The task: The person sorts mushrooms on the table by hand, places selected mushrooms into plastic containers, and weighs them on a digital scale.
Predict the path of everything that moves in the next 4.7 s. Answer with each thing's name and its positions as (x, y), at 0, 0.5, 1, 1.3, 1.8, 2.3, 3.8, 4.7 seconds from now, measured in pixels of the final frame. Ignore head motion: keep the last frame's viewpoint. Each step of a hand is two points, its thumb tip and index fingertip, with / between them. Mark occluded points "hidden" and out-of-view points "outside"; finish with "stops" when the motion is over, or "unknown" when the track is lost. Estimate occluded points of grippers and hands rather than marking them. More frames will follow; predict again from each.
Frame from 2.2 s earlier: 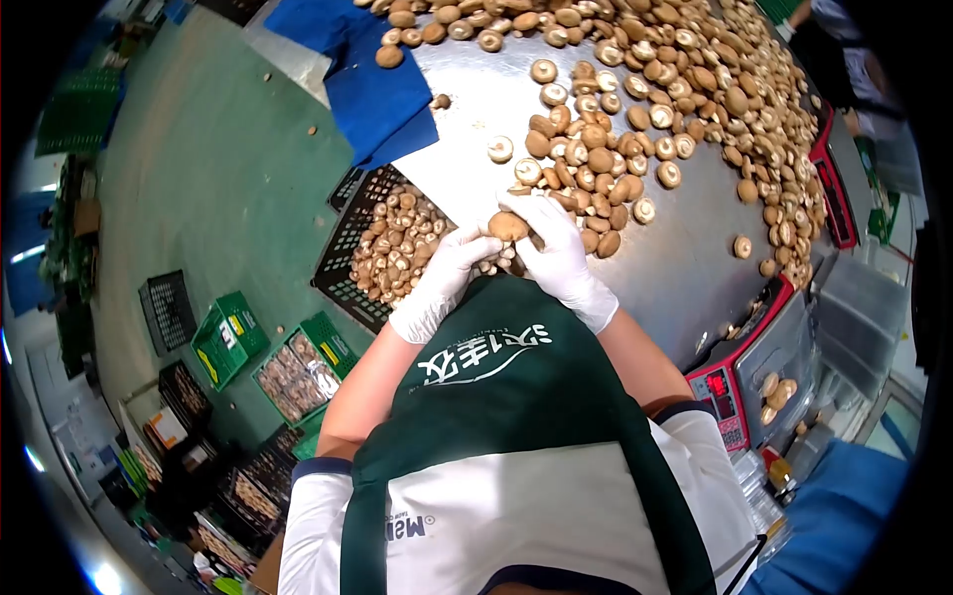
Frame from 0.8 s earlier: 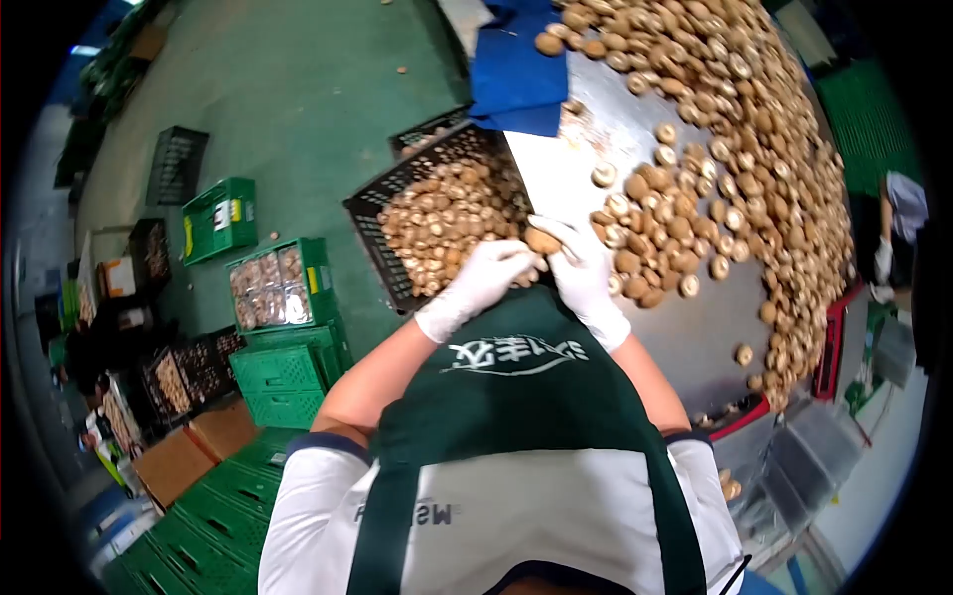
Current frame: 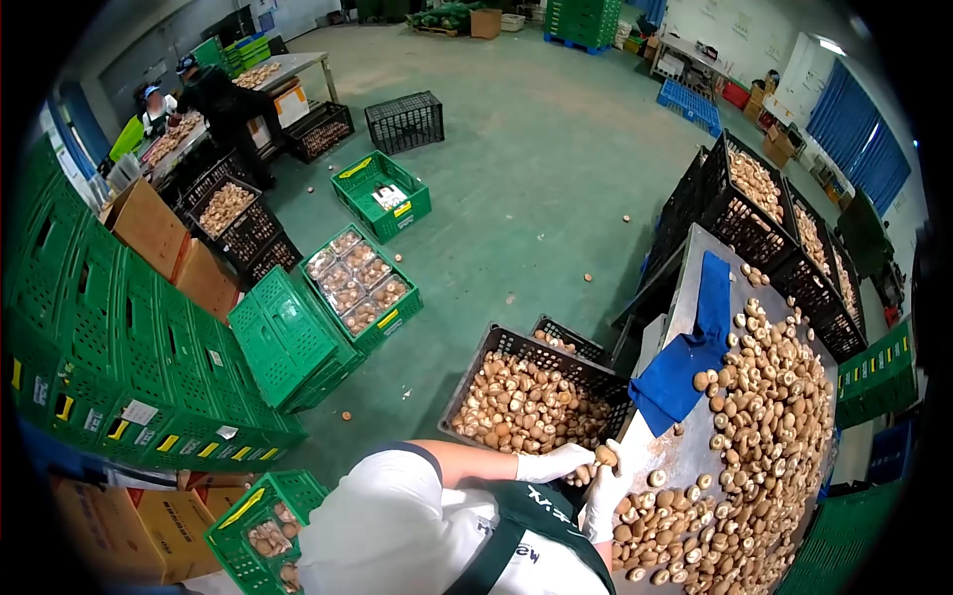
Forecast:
large brown mushroom: (606, 455) (604, 461) (600, 452) (598, 457) (610, 458) (617, 458) (570, 465) outside
left hand: (594, 458)/(591, 473) (595, 465)/(586, 482) (589, 464)/(582, 476) (585, 465)/(581, 477) (596, 465)/(595, 478) (595, 459)/(601, 464) (556, 461)/(568, 443) (588, 496)/(599, 491)
right hand: (606, 467)/(610, 446) (603, 474)/(604, 451) (599, 465)/(601, 441) (596, 467)/(601, 444) (606, 466)/(613, 447) (613, 465)/(622, 446) (576, 454)/(574, 447) outside

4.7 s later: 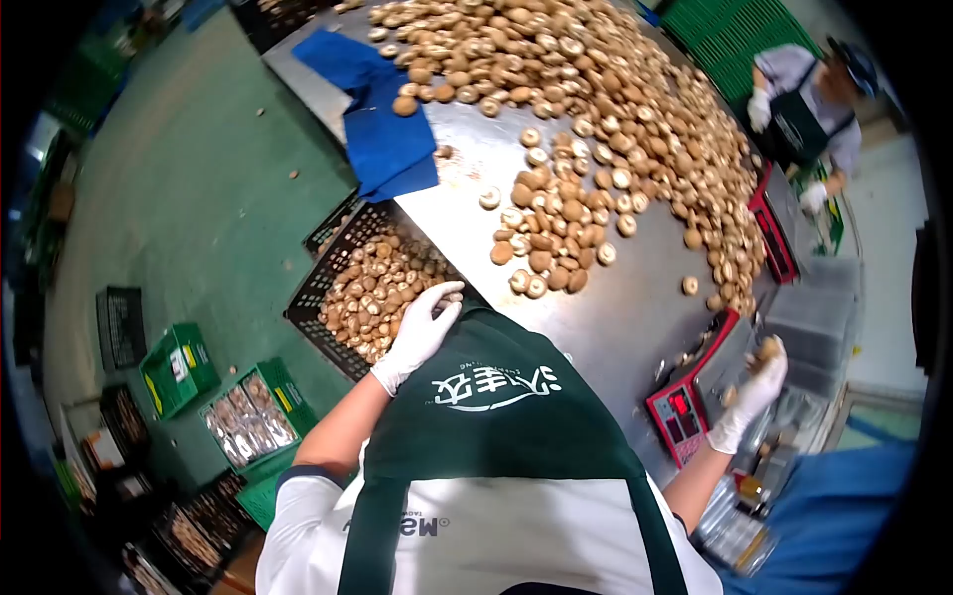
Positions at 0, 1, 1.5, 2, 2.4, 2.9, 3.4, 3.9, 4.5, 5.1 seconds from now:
scoop of mushrooms: hidden (551, 248) (551, 248) (555, 262) (505, 269) (384, 298) hidden hidden hidden hidden
upturned mushroom: hidden (638, 219) (631, 269) hidden hidden hidden hidden hidden hidden hidden
left hand: (458, 307)/(460, 288) (530, 296)/(537, 267) (524, 285)/(535, 260) (533, 294)/(540, 222) (503, 303)/(507, 253) (367, 310)/(362, 305) (386, 307)/(377, 295) (520, 237)/(495, 179) (474, 196)/(471, 182) (484, 225)/(479, 207)
right hand: (771, 354)/(767, 342) (629, 252)/(636, 233) (643, 270)/(634, 251) (562, 297)/(593, 251) (513, 301)/(525, 245) (402, 290)/(400, 256) (548, 291)/(556, 256) (580, 237)/(614, 207) (560, 221)/(569, 186) (564, 215)/(573, 194)

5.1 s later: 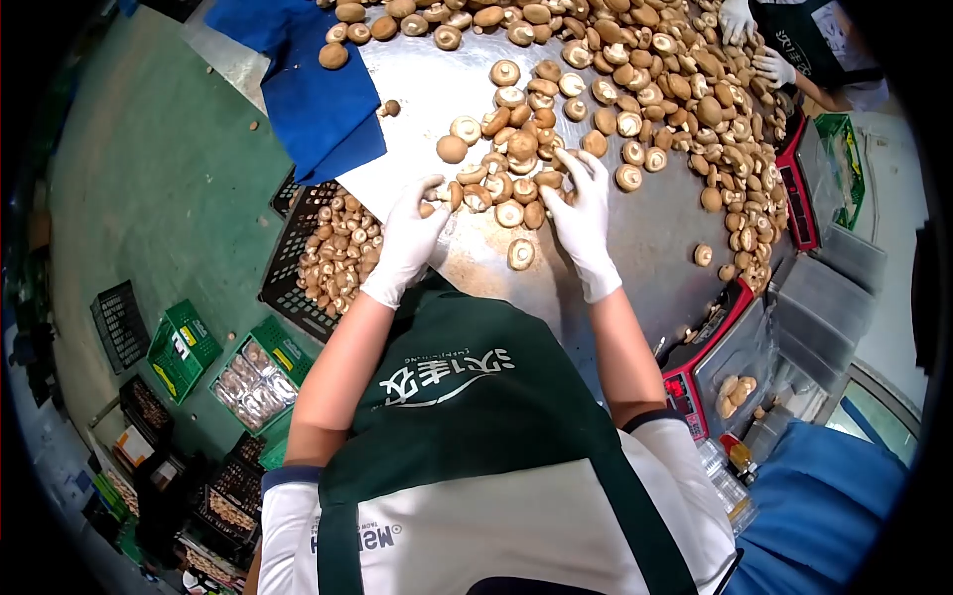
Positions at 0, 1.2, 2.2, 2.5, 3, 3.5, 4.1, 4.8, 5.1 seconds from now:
handful of brown mushrooms: hidden (472, 256) (418, 236) (433, 233) (400, 229) (400, 229) (528, 226) (737, 396) (738, 387)
left hand: (445, 205)/(438, 178) (467, 219)/(489, 213) (409, 210)/(422, 201) (421, 210)/(439, 200) (370, 201)/(408, 199) (389, 205)/(406, 192) (552, 203)/(572, 212) (737, 428)/(764, 407) (612, 327)/(646, 296)
right hand: (551, 186)/(564, 157) (516, 237)/(521, 199) (476, 125)/(471, 103) (460, 211)/(460, 179) (519, 126)/(519, 113) (535, 111)/(539, 86) (553, 268)/(583, 225) (751, 400)/(759, 393) (701, 384)/(719, 370)

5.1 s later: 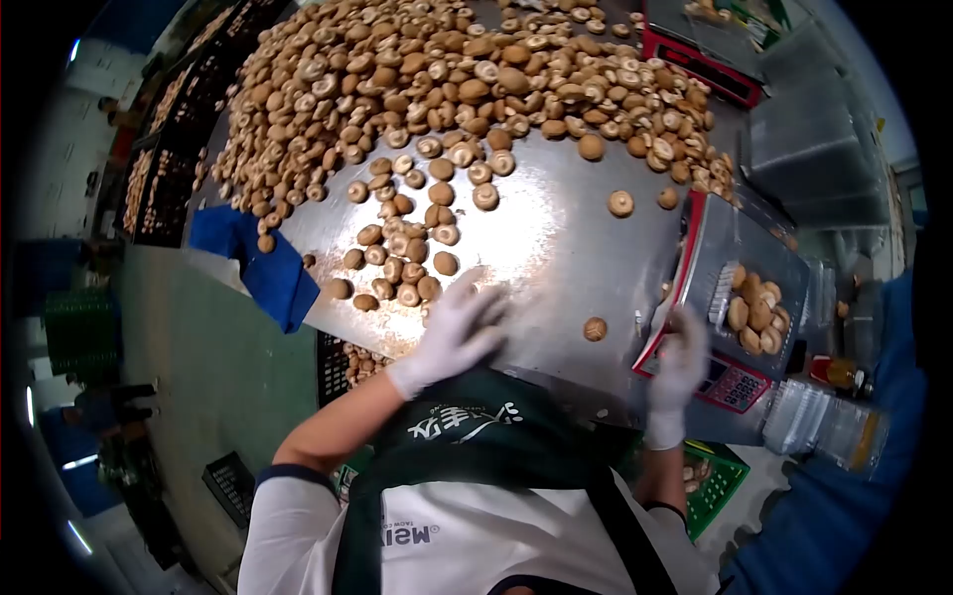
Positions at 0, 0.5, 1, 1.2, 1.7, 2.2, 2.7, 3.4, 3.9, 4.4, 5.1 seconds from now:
round brown mushroom: hidden hidden hidden hidden hidden hidden hidden (344, 242) (342, 290) (336, 359) (360, 436)
left hand: (493, 335)/(498, 290) (393, 332)/(344, 305) (358, 286)/(321, 266) (382, 279)/(351, 252) (383, 298)/(354, 271) (353, 254)/(348, 235) (347, 196)/(338, 179) (336, 221)/(345, 215) (331, 271)/(335, 261) (317, 344)/(326, 333) (344, 430)/(344, 420)
right hand: (671, 336)/(683, 307) (438, 287)/(430, 261) (486, 170)/(508, 134) (466, 189)/(486, 149) (458, 171)/(455, 155) (393, 193)/(383, 189) (423, 184)/(420, 151) (390, 180)/(388, 159) (406, 179)/(407, 173) (356, 218)/(357, 212) (303, 267)/(296, 261)

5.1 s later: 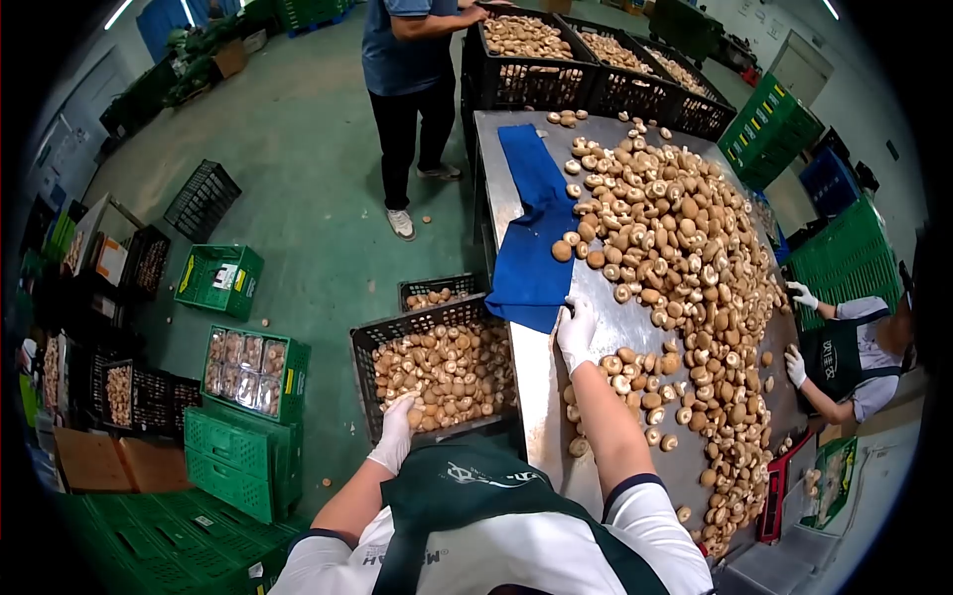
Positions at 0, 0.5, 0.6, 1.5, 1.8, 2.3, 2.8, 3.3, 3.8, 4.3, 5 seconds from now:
blue cloth: (533, 238) (533, 238) (533, 238) (533, 238) (533, 238) (533, 238) (533, 238) (533, 238) (533, 238) (533, 238) (502, 224)
small dark mushroom: (573, 325) (578, 337) (578, 346) hidden hidden hidden hidden hidden hidden hidden hidden
round brown mushroom: (414, 416) (460, 395) (479, 396) hidden hidden hidden hidden hidden hidden hidden hidden
left hand: (412, 398)/(419, 392) (463, 375)/(476, 369) (486, 375)/(496, 364) (446, 384)/(439, 371) (466, 405)/(465, 385) (487, 381)/(490, 371) (475, 381)/(496, 398) (565, 451)/(569, 464) (592, 369)/(597, 348) (507, 168)/(495, 162) (468, 142)/(461, 141)
right hand: (565, 310)/(567, 299) (589, 330)/(581, 325) (590, 338)/(583, 335) (452, 362)/(440, 351) (487, 384)/(475, 371) (546, 433)/(552, 413) (585, 453)/(598, 436) (598, 504)/(624, 489) outside (597, 394)/(606, 375) (536, 294)/(536, 279)

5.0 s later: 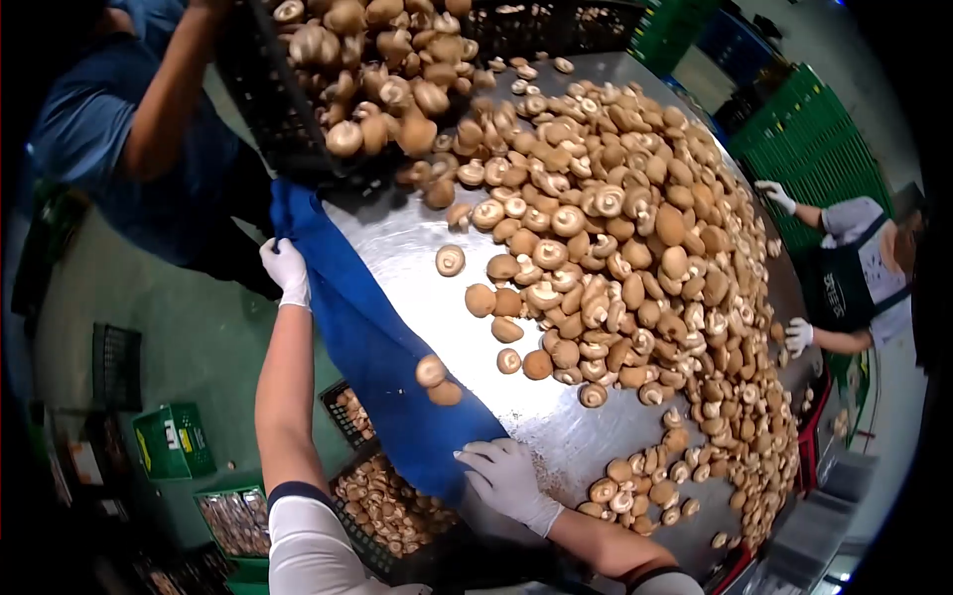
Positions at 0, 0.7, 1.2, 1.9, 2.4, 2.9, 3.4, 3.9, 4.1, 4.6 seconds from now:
blue cloth: (380, 357) (410, 391) (426, 405) (526, 459) (485, 463) (494, 485) (444, 414) stops
left hand: (282, 235)/(275, 235) (313, 198)/(305, 189) (330, 191)/(325, 180) (844, 296)/(847, 272) (843, 391)/(856, 364) (714, 283)/(718, 221) (383, 226)/(377, 211) (394, 231)/(376, 216) stops
right hand: (471, 473)/(461, 455) (644, 458)/(660, 434) (694, 433)/(710, 413) (720, 353)/(737, 330) (472, 530)/(460, 504) (511, 504)/(511, 473) (543, 508)/(546, 480) unknown

